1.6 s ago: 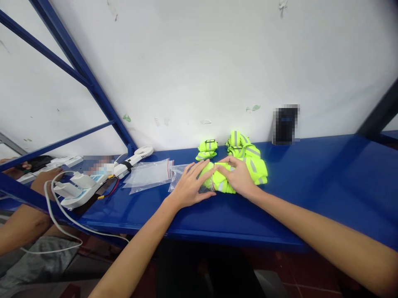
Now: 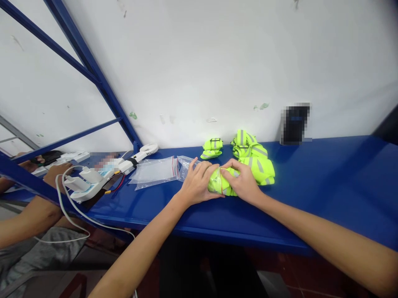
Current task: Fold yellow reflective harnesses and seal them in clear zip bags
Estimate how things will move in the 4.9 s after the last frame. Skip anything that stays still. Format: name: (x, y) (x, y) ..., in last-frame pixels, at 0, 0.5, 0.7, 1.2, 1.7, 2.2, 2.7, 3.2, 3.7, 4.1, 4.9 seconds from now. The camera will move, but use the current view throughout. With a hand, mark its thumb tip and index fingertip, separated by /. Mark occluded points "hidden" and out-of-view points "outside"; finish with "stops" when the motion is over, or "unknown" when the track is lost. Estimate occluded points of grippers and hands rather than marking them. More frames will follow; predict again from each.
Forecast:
yellow reflective harness: (221, 182) (217, 180) (215, 177) (215, 178) (210, 179) (198, 175) (195, 174) (198, 203) (206, 212) (204, 206) (207, 201)
clear zip bag: (197, 175) (195, 174) (194, 173) (196, 174) (197, 174) (198, 175) (200, 175) (200, 203) (205, 210) (204, 205) (208, 200)
left hand: (224, 195)/(219, 166) (221, 190)/(216, 163) (220, 187)/(215, 161) (222, 191)/(219, 162) (220, 200)/(216, 161) (224, 192)/(221, 171) (233, 203)/(236, 174) (221, 180)/(217, 168) (215, 176)/(207, 181) (209, 162)/(210, 157) (214, 170)/(215, 173)
right hand: (222, 170)/(224, 173) (219, 174)/(218, 172) (219, 175)/(215, 170) (217, 174)/(220, 164) (218, 184)/(217, 164) (219, 184)/(222, 171) (217, 176)/(220, 155) (220, 176)/(214, 163) (214, 180)/(215, 174) (215, 178)/(220, 186) (217, 174)/(218, 179)

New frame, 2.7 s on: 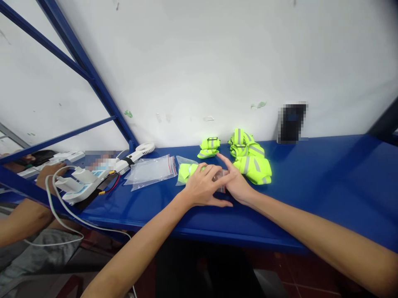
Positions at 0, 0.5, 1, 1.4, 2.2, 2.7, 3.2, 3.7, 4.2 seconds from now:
yellow reflective harness: (191, 174) (195, 205) (204, 214) (203, 208) (205, 201) (206, 202) (206, 202) (204, 201) (187, 169)
clear zip bag: (196, 175) (197, 204) (203, 213) (203, 206) (206, 200) (207, 201) (208, 202) (206, 200) (188, 168)
left hand: (230, 203)/(233, 174) (217, 180)/(213, 168) (212, 176)/(204, 181) (206, 162)/(206, 157) (211, 170)/(211, 173) (213, 170)/(212, 173) (213, 173)/(212, 176) (208, 170)/(205, 174) (204, 162)/(206, 171)
right hand: (214, 176)/(216, 155) (217, 176)/(210, 162) (210, 180)/(212, 174) (212, 178)/(217, 187) (214, 174)/(215, 179) (214, 175)/(216, 180) (215, 178)/(221, 183) (232, 188)/(241, 198) (201, 141)/(203, 149)

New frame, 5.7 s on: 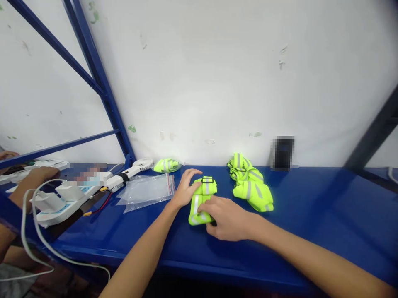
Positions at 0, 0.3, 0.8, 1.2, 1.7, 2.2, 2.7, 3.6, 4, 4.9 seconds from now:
yellow reflective harness: (202, 199) (204, 212) (201, 229) (194, 226) (203, 233) (211, 234) (217, 237) (227, 241) (225, 238) (224, 237)
left hand: (201, 184)/(205, 177) (206, 203)/(212, 185) (205, 189)/(206, 169) (197, 180)/(196, 171) (199, 174)/(204, 170) (203, 179)/(204, 173) (204, 176)/(203, 177) (203, 181)/(207, 182) (206, 185)/(210, 182) (212, 188)/(205, 167)
right hand: (208, 220)/(199, 211) (222, 196)/(206, 181) (217, 191)/(215, 179) (212, 198)/(209, 185) (219, 191)/(215, 187) (225, 179)/(225, 171) (218, 190)/(215, 181) (224, 185)/(219, 179) (236, 188)/(230, 176) (227, 183)/(221, 175)

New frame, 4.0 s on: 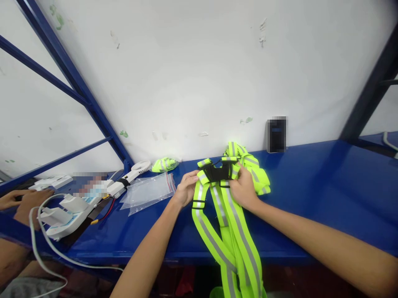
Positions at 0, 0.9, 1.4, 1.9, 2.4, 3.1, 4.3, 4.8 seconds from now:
left hand: (200, 178)/(205, 176) (207, 181)/(200, 162) (207, 179)/(206, 170) (211, 181)/(208, 170) (214, 181)/(210, 172) (206, 178)/(206, 173) (202, 172)/(206, 168) (204, 172)/(197, 160)
right hand: (230, 177)/(223, 167) (221, 174)/(214, 167) (213, 179)/(212, 174) (221, 178)/(215, 168) (223, 181)/(220, 158) (215, 181)/(210, 164) (218, 168)/(229, 176) (216, 172)/(224, 173)

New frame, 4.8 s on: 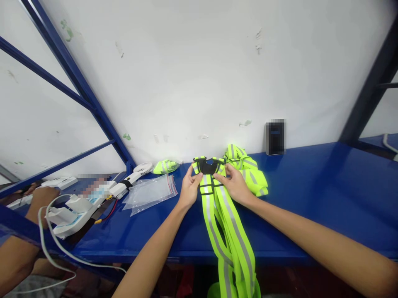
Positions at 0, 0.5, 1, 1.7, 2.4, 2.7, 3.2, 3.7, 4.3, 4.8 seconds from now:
yellow reflective harness: (224, 222) (226, 225) (222, 224) (217, 225) (214, 228) (217, 226) (220, 227) (218, 226) (217, 224) (217, 222)
left hand: (203, 173)/(197, 162) (209, 178)/(202, 165) (204, 176)/(196, 163) (203, 176)/(195, 164) (202, 175)/(199, 165) (208, 178)/(196, 159) (207, 179)/(208, 175) (212, 181)/(209, 175) (214, 181)/(210, 173) (211, 178)/(213, 174)
right hand: (214, 174)/(223, 175) (214, 178)/(218, 162) (217, 182)/(213, 161) (217, 171)/(215, 170) (218, 179)/(216, 173) (219, 178)/(217, 168) (219, 188)/(211, 164) (217, 173)/(212, 169) (216, 174)/(218, 166) (221, 170)/(217, 158)

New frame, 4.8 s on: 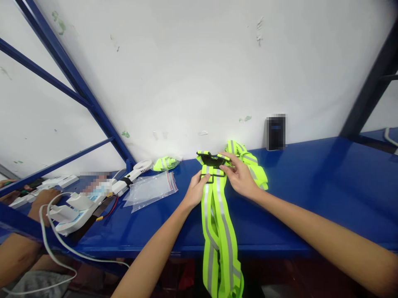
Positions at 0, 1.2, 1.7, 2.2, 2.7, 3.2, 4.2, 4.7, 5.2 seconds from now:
yellow reflective harness: (217, 218) (214, 219) (215, 219) (218, 221) (220, 223) (207, 224) (209, 217) (213, 213) (211, 211)
left hand: (211, 174)/(213, 170) (196, 170)/(211, 170) (210, 176)/(214, 176) (213, 179)/(215, 176) (220, 187)/(219, 184) (213, 183)/(212, 175) (219, 189)/(220, 181) (218, 183)/(213, 174) (212, 175)/(203, 173)
right hand: (221, 166)/(217, 154) (215, 172)/(219, 152) (217, 170)/(219, 154) (218, 172)/(218, 155) (222, 174)/(215, 162) (216, 182)/(206, 177) (215, 173)/(221, 159) (218, 169)/(226, 157) (221, 166)/(228, 155)

